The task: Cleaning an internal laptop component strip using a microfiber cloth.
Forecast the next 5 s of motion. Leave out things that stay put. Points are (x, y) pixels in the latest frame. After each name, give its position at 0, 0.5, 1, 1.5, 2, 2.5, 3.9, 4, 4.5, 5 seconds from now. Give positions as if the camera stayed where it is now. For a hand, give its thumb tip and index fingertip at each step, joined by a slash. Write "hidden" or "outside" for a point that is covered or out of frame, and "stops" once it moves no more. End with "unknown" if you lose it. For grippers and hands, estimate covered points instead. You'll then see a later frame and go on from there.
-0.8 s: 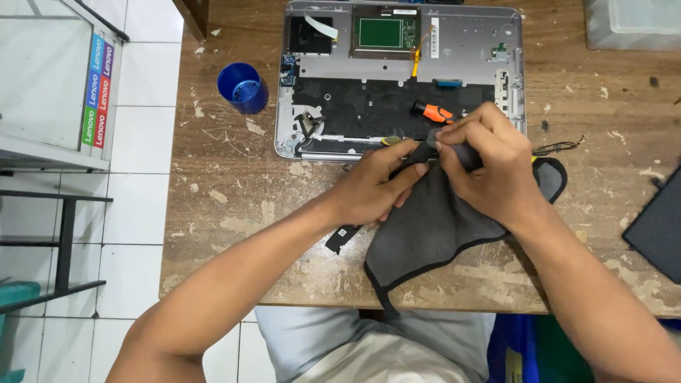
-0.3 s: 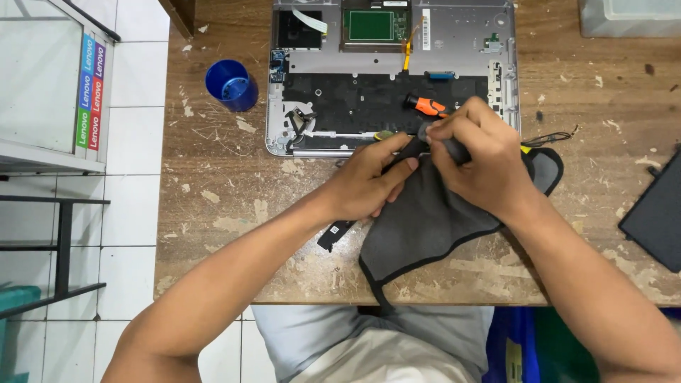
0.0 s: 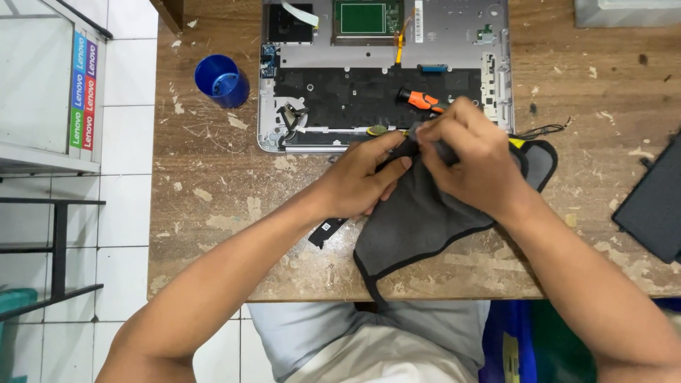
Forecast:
black plastic laptop strip: (364, 187) (365, 188) (369, 182) (370, 169) (368, 172) (368, 170) (374, 171) (374, 172) (374, 173) (372, 179)
gray microfiber cloth: (438, 209) (440, 209) (446, 206) (455, 190) (444, 199) (439, 205) (441, 194) stops
left hand: (404, 159)/(409, 166) (405, 158)/(411, 169) (385, 146)/(411, 150) (383, 138)/(423, 135) (386, 140)/(421, 124) (385, 141)/(415, 124) (408, 153)/(406, 144) (408, 153)/(406, 146) (406, 153)/(404, 144) (397, 153)/(406, 146)
right hand: (420, 135)/(422, 139) (420, 133)/(420, 138) (425, 132)/(419, 135) (451, 112)/(453, 113) (416, 133)/(418, 132) (413, 137)/(410, 135) (423, 132)/(421, 131) (422, 131)/(421, 128) (420, 142)/(417, 139) (427, 131)/(428, 130)

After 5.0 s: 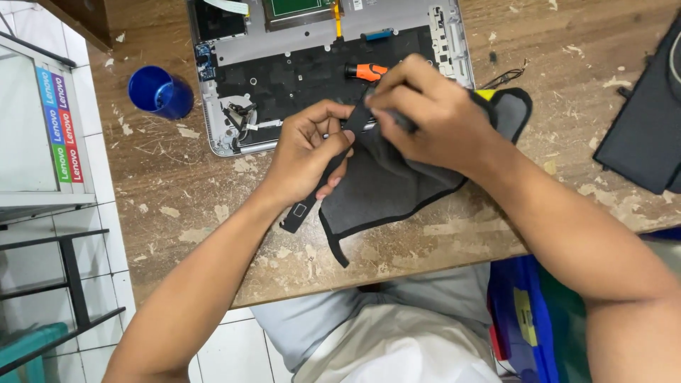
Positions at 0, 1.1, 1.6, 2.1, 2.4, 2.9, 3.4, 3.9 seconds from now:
black plastic laptop strip: (332, 165) (332, 170) (335, 155) (338, 158) (340, 156) (346, 151) (338, 153) (347, 154)
gray microfiber cloth: (406, 170) (402, 187) (401, 171) (398, 180) (397, 182) (409, 160) (400, 163) (409, 150)
left hand: (352, 133)/(360, 124) (350, 141)/(361, 126) (348, 133)/(361, 117) (349, 124)/(368, 106) (344, 126)/(367, 105) (353, 128)/(372, 99) (349, 122)/(371, 128) (355, 127)/(374, 144)
right hand: (375, 106)/(375, 104) (363, 126)/(361, 126) (380, 92)/(378, 87) (364, 125)/(362, 125) (362, 121)/(365, 121) (401, 57)/(397, 54) (382, 89)/(379, 88) (408, 48)/(404, 49)

